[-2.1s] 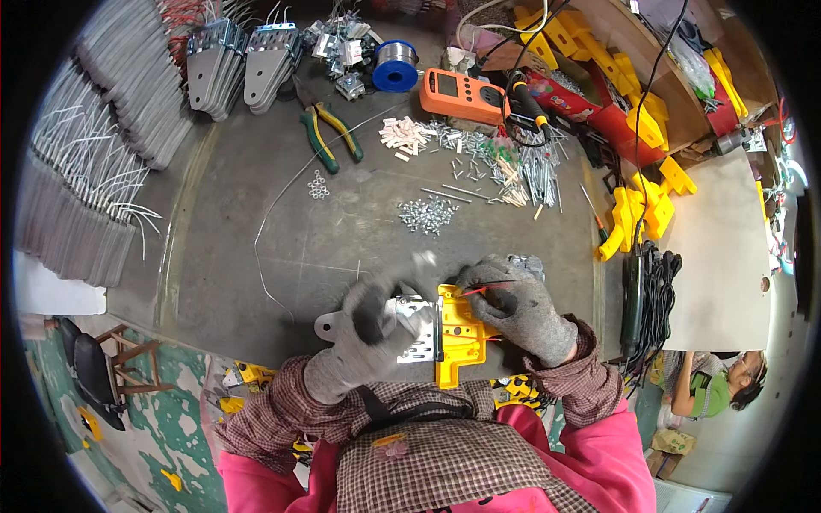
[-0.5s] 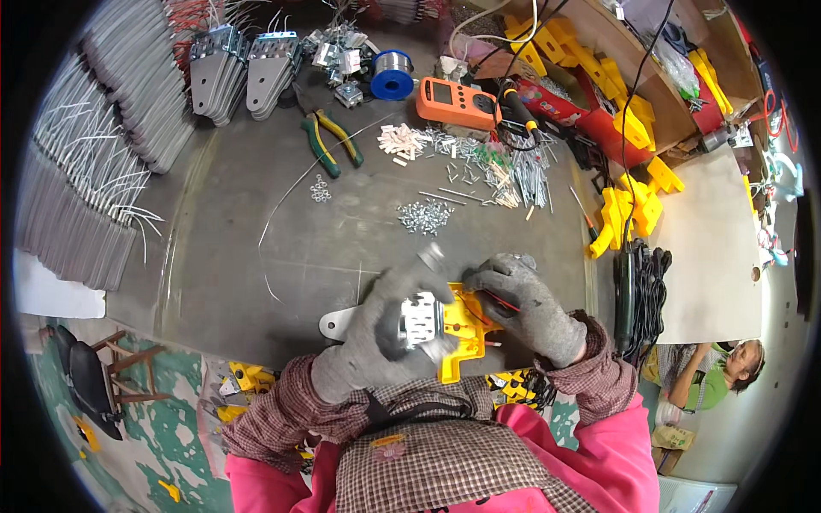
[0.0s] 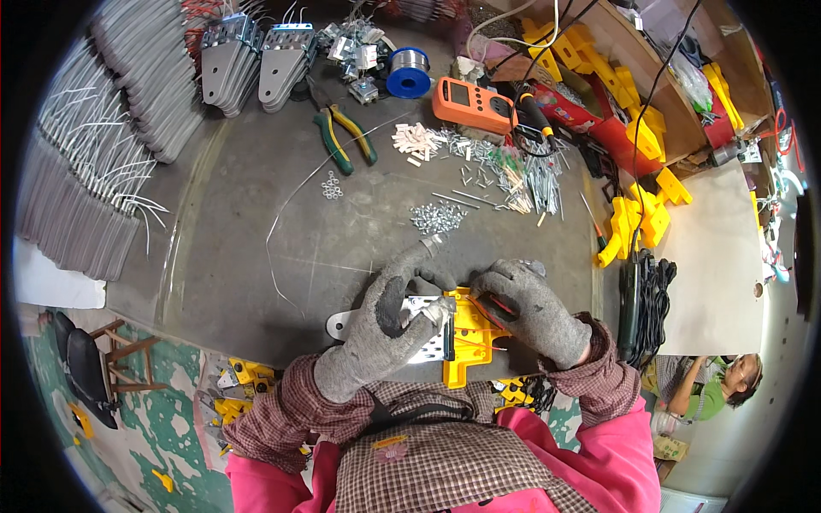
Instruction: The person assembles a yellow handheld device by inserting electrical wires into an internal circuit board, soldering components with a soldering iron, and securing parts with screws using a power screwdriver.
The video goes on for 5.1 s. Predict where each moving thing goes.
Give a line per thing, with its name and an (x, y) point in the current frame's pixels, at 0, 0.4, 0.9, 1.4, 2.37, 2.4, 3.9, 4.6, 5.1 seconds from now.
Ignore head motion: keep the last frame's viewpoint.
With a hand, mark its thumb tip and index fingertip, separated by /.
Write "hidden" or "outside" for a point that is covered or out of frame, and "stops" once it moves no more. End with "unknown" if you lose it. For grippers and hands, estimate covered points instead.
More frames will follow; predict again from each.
yellow device with metal plate: (462, 333) (463, 334) (492, 327) (498, 338) (482, 331) (481, 337) (463, 350) stops
left hand: (441, 310)/(429, 242) (443, 320)/(438, 253) (435, 369)/(477, 316) (494, 373)/(503, 324) (478, 322)/(478, 279) (478, 321)/(479, 276) (441, 299)/(425, 242) (434, 286)/(422, 240) (441, 295)/(430, 249)
right hand: (487, 310)/(480, 290) (483, 313)/(485, 297) (494, 333)/(495, 298) (488, 350)/(500, 314) (483, 321)/(488, 284) (482, 319)/(485, 283) (469, 303)/(459, 300) (484, 297)/(474, 294) (471, 312)/(462, 293)

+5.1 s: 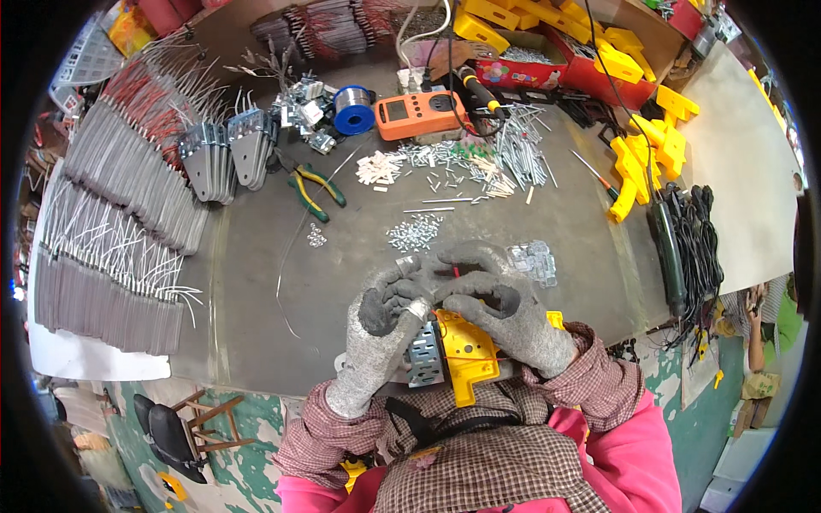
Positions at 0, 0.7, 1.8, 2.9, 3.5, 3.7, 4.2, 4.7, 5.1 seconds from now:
left hand: (424, 304)/(410, 263) (421, 301)/(401, 253) (434, 324)/(407, 319) (439, 313)/(417, 323) (422, 325)/(416, 330) (436, 320)/(420, 311) (368, 197)/(363, 178) (408, 316)/(410, 301) (412, 324)/(418, 309)
right hand: (454, 314)/(443, 297) (438, 314)/(419, 292) (450, 319)/(435, 304) (448, 329)/(432, 311) (444, 332)/(433, 313) (445, 330)/(437, 317) (439, 318)/(432, 308) (444, 325)/(439, 317) (441, 327)/(438, 317)

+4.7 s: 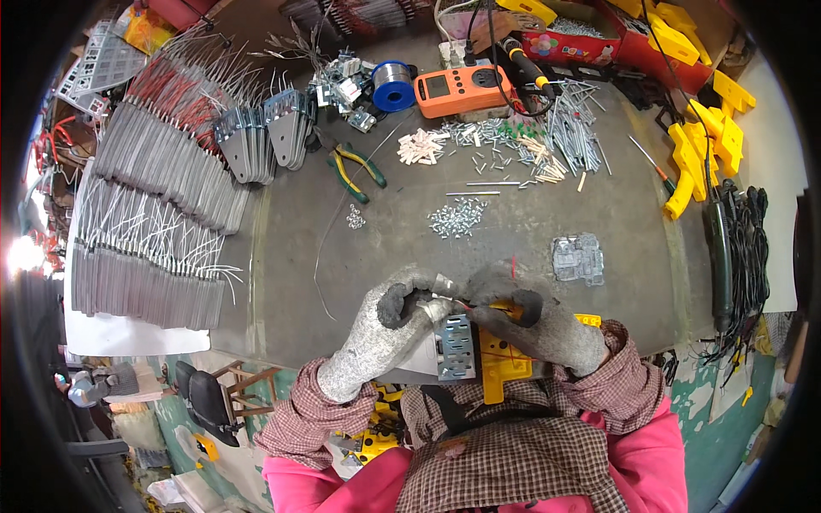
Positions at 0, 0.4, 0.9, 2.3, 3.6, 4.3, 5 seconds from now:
yellow device with metal plate: (495, 355) (494, 356) (496, 354) (495, 357) (498, 332) stops
black power cord: hidden hidden hidden hidden hidden (782, 203) (627, 175)
small white insulating sleeve: (441, 298) (449, 302) (458, 308) hidden hidden (464, 289) (464, 289)
left hand: (445, 308)/(449, 292) (449, 316)/(456, 302) (454, 319)/(458, 305) (455, 297)/(456, 296) (564, 186)/(569, 182) (406, 278)/(410, 271) (421, 309)/(425, 299)
right hand: (481, 320)/(478, 310) (478, 322)/(476, 310) (487, 330)/(484, 313) (479, 324)/(491, 317) (579, 325)/(573, 301) (782, 206)/(785, 196) (643, 224)/(624, 192)

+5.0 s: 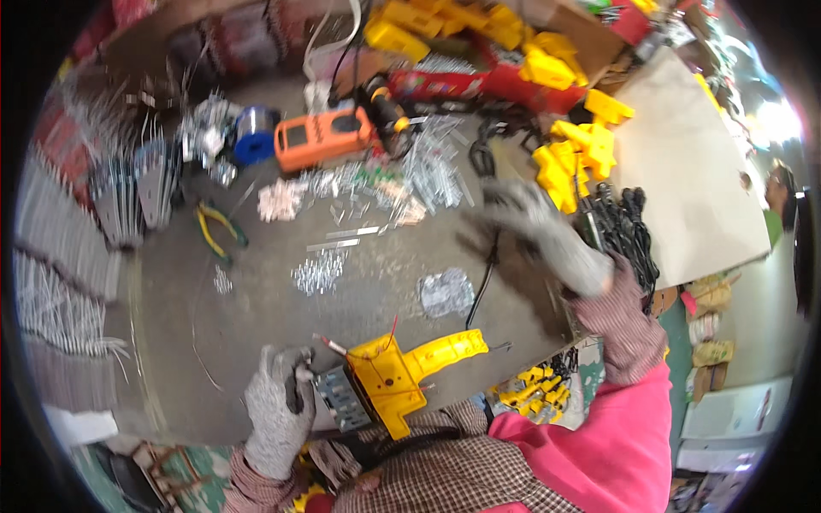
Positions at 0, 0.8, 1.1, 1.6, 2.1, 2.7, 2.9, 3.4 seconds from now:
black power cord: (488, 205) (480, 195) (470, 191) stops
small white insulating sleeve: hidden (371, 271) (338, 264) (326, 277) (330, 280) (324, 280) (324, 280) (333, 281)
left hand: (301, 367)/(303, 357) (360, 278)/(366, 261) (343, 272)/(343, 246) (336, 284)/(336, 265) (347, 292)/(344, 274) (342, 294)/(335, 273) (341, 294)/(334, 272) (352, 293)/(350, 276)
right hand: (509, 248)/(486, 223) (388, 272)/(381, 268) (386, 273)/(373, 268) (401, 259)/(401, 263) (403, 256)/(403, 260) (398, 257)/(399, 267) (396, 259)/(397, 267) (388, 270)/(385, 271)

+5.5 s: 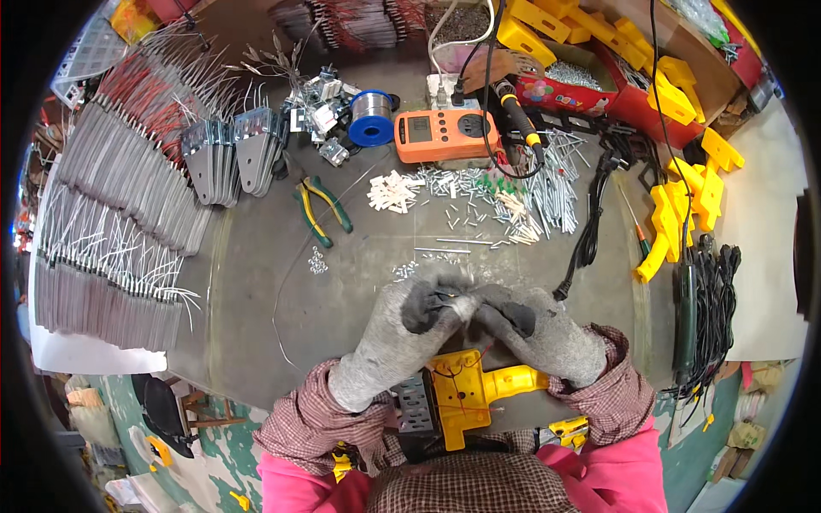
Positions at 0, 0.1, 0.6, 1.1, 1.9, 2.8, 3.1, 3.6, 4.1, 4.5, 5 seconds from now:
yellow device with metal plate: (457, 392) (457, 392) (457, 392) (457, 392) (457, 392) (457, 400) (452, 407) (448, 412) (446, 417) (448, 424) (448, 424)
black power cord: (588, 233) (587, 236) (606, 235) (592, 246) (589, 249) (575, 264) (572, 267) stops
small white insulating sleeve: hidden (471, 297) (500, 273) (475, 291) hidden hidden hidden hidden hidden hidden hidden
left hand: (466, 310)/(458, 281) (458, 317)/(454, 274) (284, 329)/(285, 306) (459, 302)/(448, 298) (438, 288)/(428, 285) (446, 423)/(451, 409) (426, 377)/(429, 361) (433, 367)/(433, 352) (429, 375)/(431, 356) (443, 379)/(446, 361) (438, 374)/(440, 344)
right hand: (483, 324)/(466, 295) (488, 315)/(478, 305) (501, 294)/(490, 266) (477, 307)/(470, 294) (465, 304)/(455, 293) (470, 390)/(444, 380) (448, 354)/(445, 347) (456, 348)/(453, 353) (449, 373)/(448, 366) (477, 341)/(470, 331) (478, 334)/(473, 342)

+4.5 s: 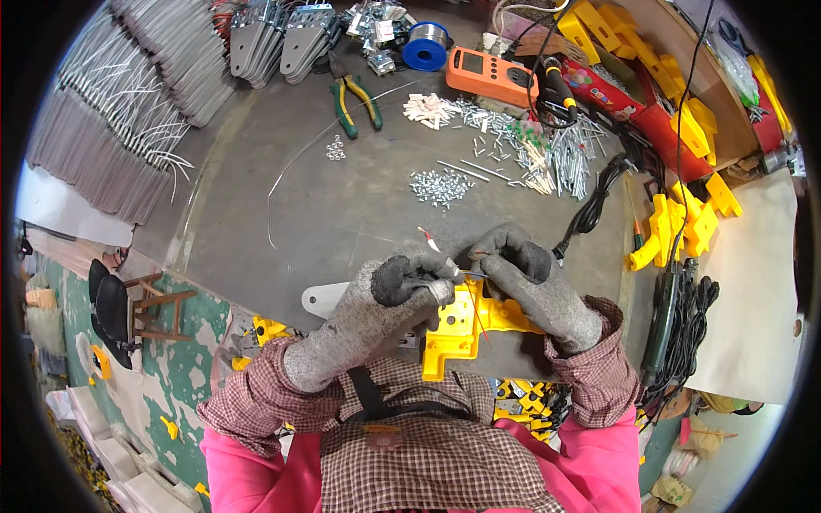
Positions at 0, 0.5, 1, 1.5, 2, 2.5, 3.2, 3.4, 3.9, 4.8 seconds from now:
left hand: (444, 291)/(447, 278) (439, 284)/(445, 257) (452, 291)/(454, 274) (453, 315)/(456, 296) (454, 298)/(463, 252) (461, 306)/(477, 239) (453, 324)/(503, 263) (453, 297)/(467, 226) (445, 312)/(492, 266) (465, 303)/(467, 283)
right hand: (487, 260)/(477, 253) (491, 249)/(479, 264) (474, 277)/(465, 277) (470, 293)/(467, 283) (471, 291)/(465, 286) (478, 328)/(478, 306) (482, 315)/(483, 303) (481, 315)/(476, 296) (471, 300)/(477, 291) (501, 315)/(492, 285)

